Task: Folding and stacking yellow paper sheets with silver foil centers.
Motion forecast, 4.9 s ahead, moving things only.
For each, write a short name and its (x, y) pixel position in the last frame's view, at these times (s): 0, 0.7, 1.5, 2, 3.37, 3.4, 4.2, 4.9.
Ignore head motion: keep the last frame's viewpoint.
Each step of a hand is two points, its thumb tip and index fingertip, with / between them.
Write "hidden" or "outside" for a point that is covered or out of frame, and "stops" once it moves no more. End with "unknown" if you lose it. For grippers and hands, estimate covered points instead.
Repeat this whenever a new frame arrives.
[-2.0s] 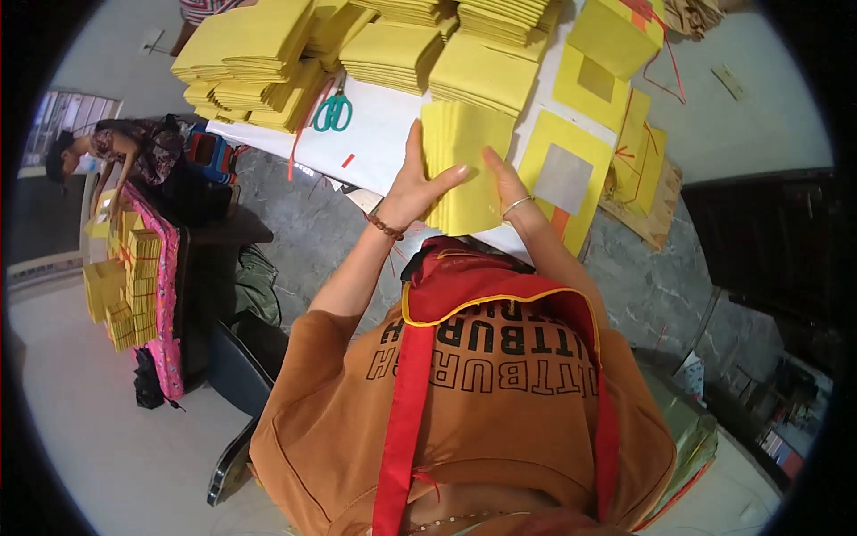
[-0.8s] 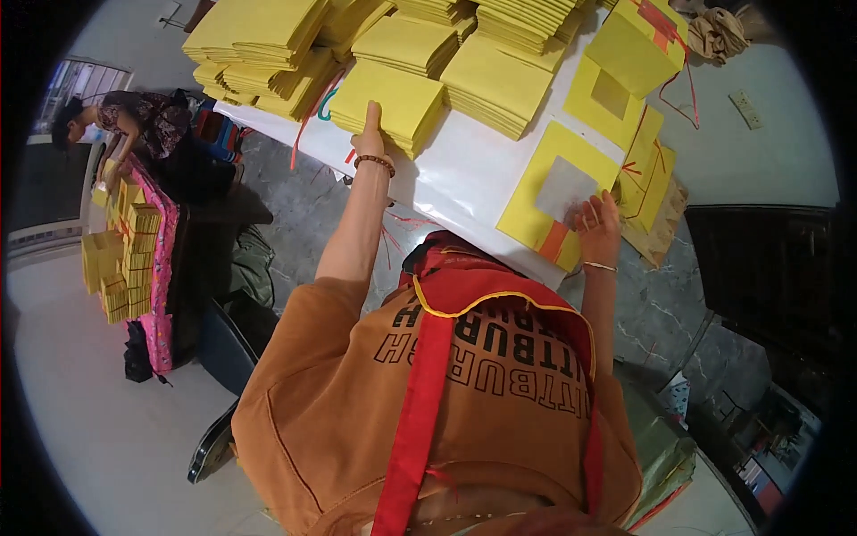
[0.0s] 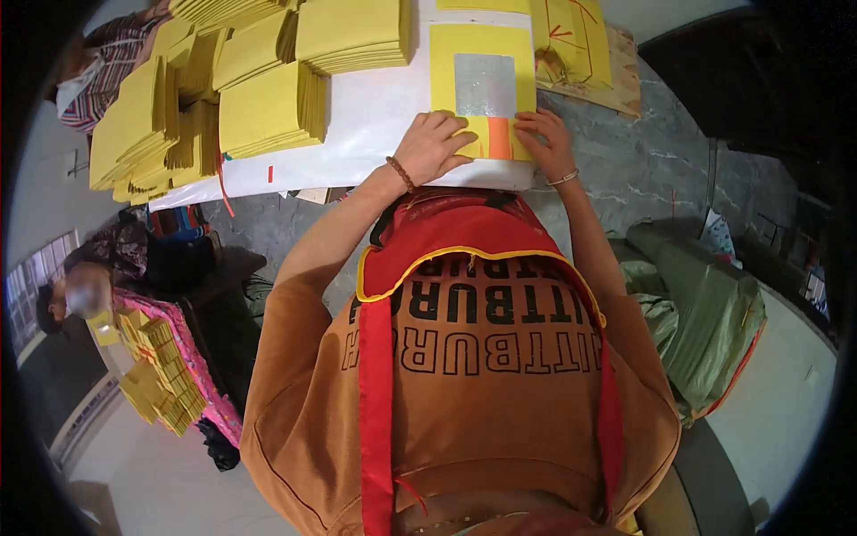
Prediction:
yellow paper with silver foil: (483, 88) (485, 87) (484, 89) (486, 94) (480, 94) (480, 93) (451, 89) (267, 104)
left hand: (466, 158)/(473, 136) (463, 137)/(461, 136) (437, 115)/(451, 102) (443, 108)/(435, 114) (492, 121)/(495, 87) (491, 121)/(493, 87) (418, 107)/(435, 77) (276, 136)/(284, 103)
right hand: (520, 133)/(521, 125) (541, 122)/(517, 126) (527, 127)/(527, 109) (516, 125)/(518, 110) (495, 154)/(502, 118) (492, 161)/(498, 123) (533, 63)/(516, 56) (295, 96)/(329, 88)

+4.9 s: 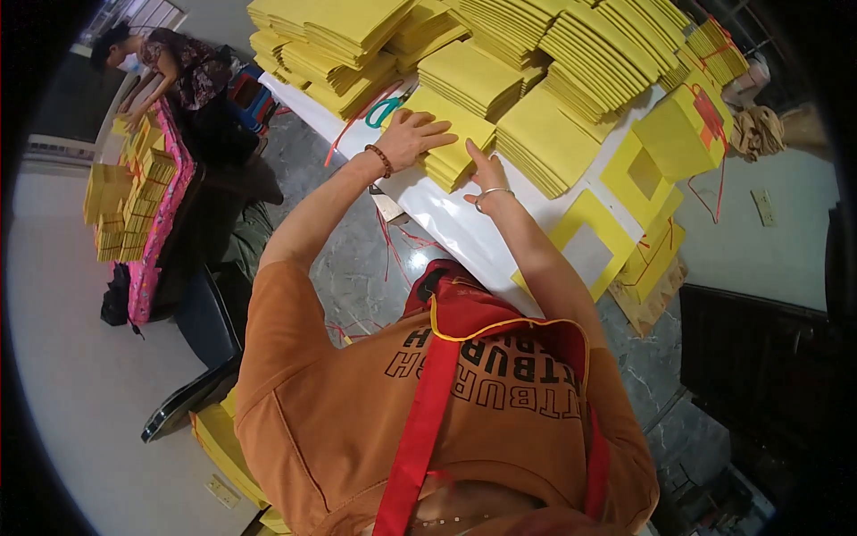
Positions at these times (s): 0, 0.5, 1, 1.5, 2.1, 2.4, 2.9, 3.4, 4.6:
stack of folded yellow papers: (447, 137) (446, 134) (441, 151) (439, 155) (446, 180) (444, 178) (468, 181) (449, 155) (426, 115)
green-handled scissors: (384, 110) (384, 110) (384, 110) (384, 110) (384, 110) (384, 110) (392, 112) (375, 117) (362, 129)
left hand: (421, 147)/(453, 134) (422, 123)/(404, 127) (417, 134)/(409, 144) (414, 150)/(419, 137) (413, 208)/(417, 163) (415, 202)/(420, 172) (392, 124)/(388, 112) (369, 135)/(376, 119) (404, 121)/(376, 122)
right hand: (466, 139)/(482, 152) (457, 152)/(480, 145) (460, 164)/(471, 154) (464, 173)/(476, 153) (465, 210)/(499, 167) (465, 207)/(494, 170) (494, 196)/(487, 191) (476, 169)/(467, 167) (431, 147)/(444, 151)

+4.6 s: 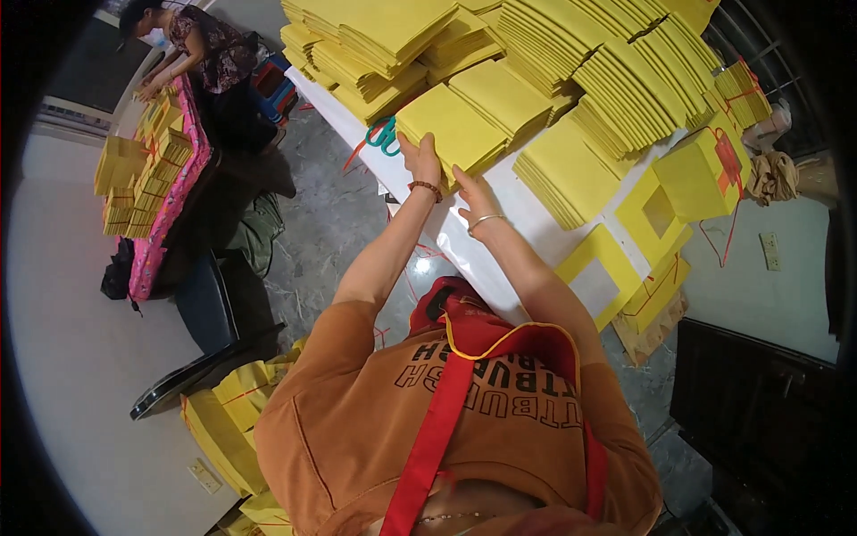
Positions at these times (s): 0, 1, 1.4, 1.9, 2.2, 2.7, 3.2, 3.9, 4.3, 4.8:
yellow paper with silver foil: (592, 285) (592, 285) (592, 285) (590, 293) (590, 293) (590, 291) (589, 292) (591, 291) (571, 315) (577, 302)
left hand: (427, 135)/(398, 132) (540, 268)/(552, 249) (544, 274)/(556, 252) (542, 318)/(561, 307) (539, 324)/(552, 317) (551, 309)/(549, 305) (552, 306)/(551, 307) (541, 297)/(565, 291) (527, 313)/(542, 314) (553, 280)/(546, 277)
right hand: (453, 167)/(464, 170) (596, 322)/(607, 312) (589, 321)/(600, 312) (581, 332)/(588, 324) (586, 334)/(578, 328) (593, 332)/(577, 327) (594, 334)/(579, 326) (573, 335)/(582, 326) (561, 352)/(564, 339) (588, 331)/(600, 320)

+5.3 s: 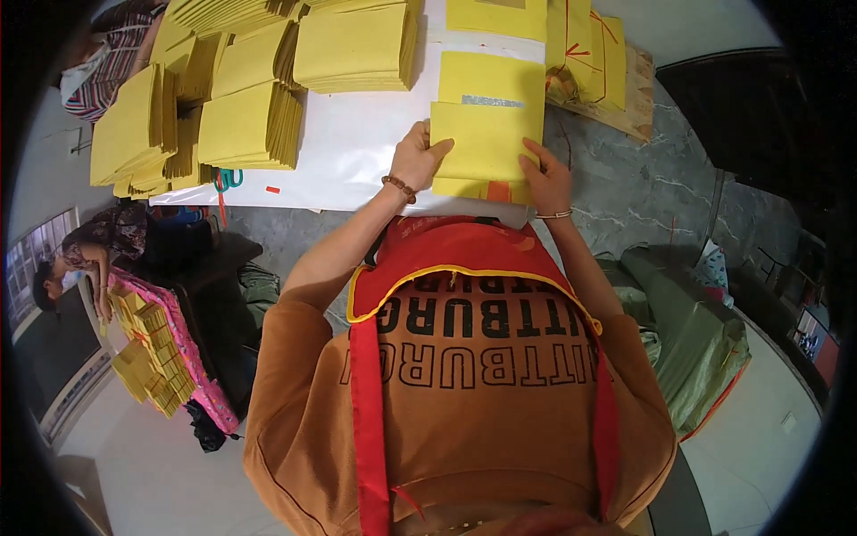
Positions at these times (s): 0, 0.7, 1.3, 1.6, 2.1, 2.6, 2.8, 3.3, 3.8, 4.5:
yellow paper with silver foil: (482, 142) (484, 145) (487, 138) (485, 144) (359, 161) stops
left hand: (448, 143)/(444, 134) (503, 175)/(508, 135) (492, 176)/(507, 150) (492, 166)/(507, 140) (373, 192)/(373, 158) (385, 182)/(387, 159) (458, 197)/(466, 177) (468, 195)/(478, 180) (468, 172)/(468, 169) (469, 163)/(467, 164)
right hand: (521, 160)/(524, 142) (519, 169)/(525, 150) (508, 194)/(515, 160) (552, 159)/(539, 141) (527, 163)/(523, 150) (526, 169)/(527, 154) (522, 173)/(521, 157) (523, 168)/(520, 162) (540, 154)/(524, 158) (519, 177)/(521, 162)

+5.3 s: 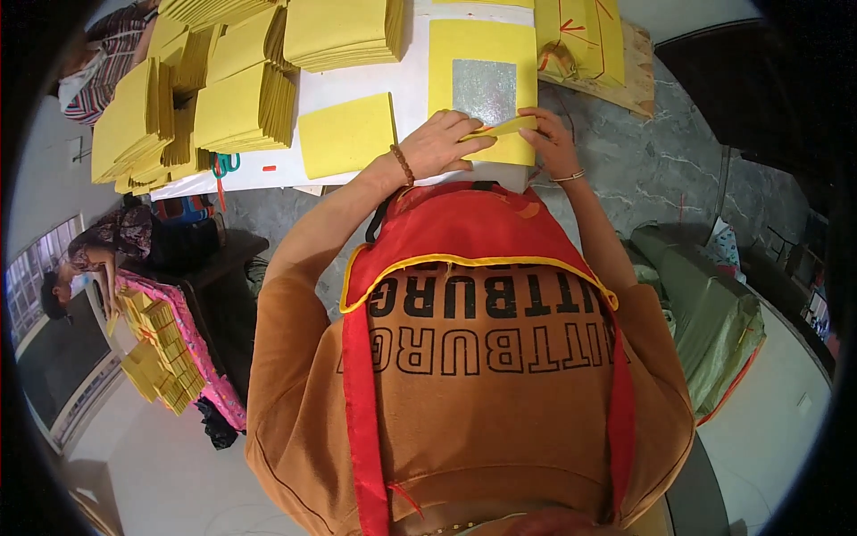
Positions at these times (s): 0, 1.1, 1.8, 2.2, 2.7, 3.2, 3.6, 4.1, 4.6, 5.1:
yellow paper with silver foil: (483, 92) (484, 90) (487, 111) (481, 102) (485, 103) (480, 103) (478, 101) (399, 99) (351, 136) (344, 135)
left hand: (466, 167)/(492, 139) (437, 130)/(454, 108) (440, 115)/(431, 119) (440, 97)/(426, 112) (463, 99)/(455, 72) (501, 150)/(504, 106) (490, 140)/(499, 109) (404, 126)/(410, 83) (363, 169)/(363, 133) (384, 170)/(392, 128)
right hand: (523, 132)/(519, 125) (523, 129)/(521, 117) (515, 141)/(518, 128) (515, 119)/(526, 94) (514, 118)/(524, 95) (498, 157)/(501, 124) (507, 159)/(506, 130) (560, 115)/(551, 102) (544, 120)/(537, 111) (518, 136)/(518, 126)

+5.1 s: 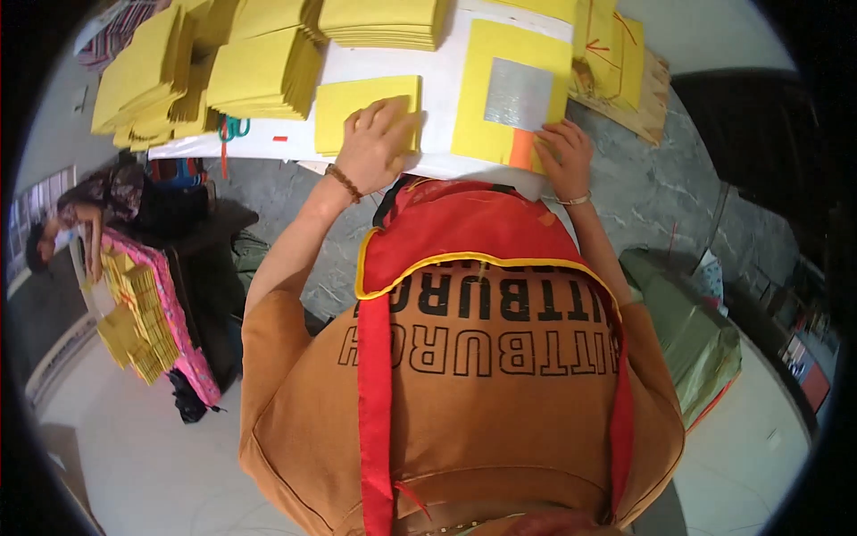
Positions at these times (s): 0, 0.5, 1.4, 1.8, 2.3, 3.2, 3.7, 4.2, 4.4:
yellow paper with silver foil: (517, 95) (518, 96) (519, 89) (516, 125) (513, 106) (509, 104) (509, 104) (392, 95) (365, 117)
left hand: (401, 158)/(417, 116) (491, 154)/(493, 144) (466, 138)/(487, 101) (456, 144)/(475, 134) (470, 102)/(455, 112) (515, 165)/(526, 119) (511, 140)/(529, 115) (396, 123)/(414, 91) (369, 137)/(385, 109)
right hand: (538, 145)/(540, 135) (544, 139)/(538, 135) (540, 142)/(542, 130) (539, 166)/(540, 150) (541, 132)/(557, 106) (537, 140)/(556, 114) (542, 145)/(538, 129) (599, 119)/(586, 109) (582, 116)/(572, 105)

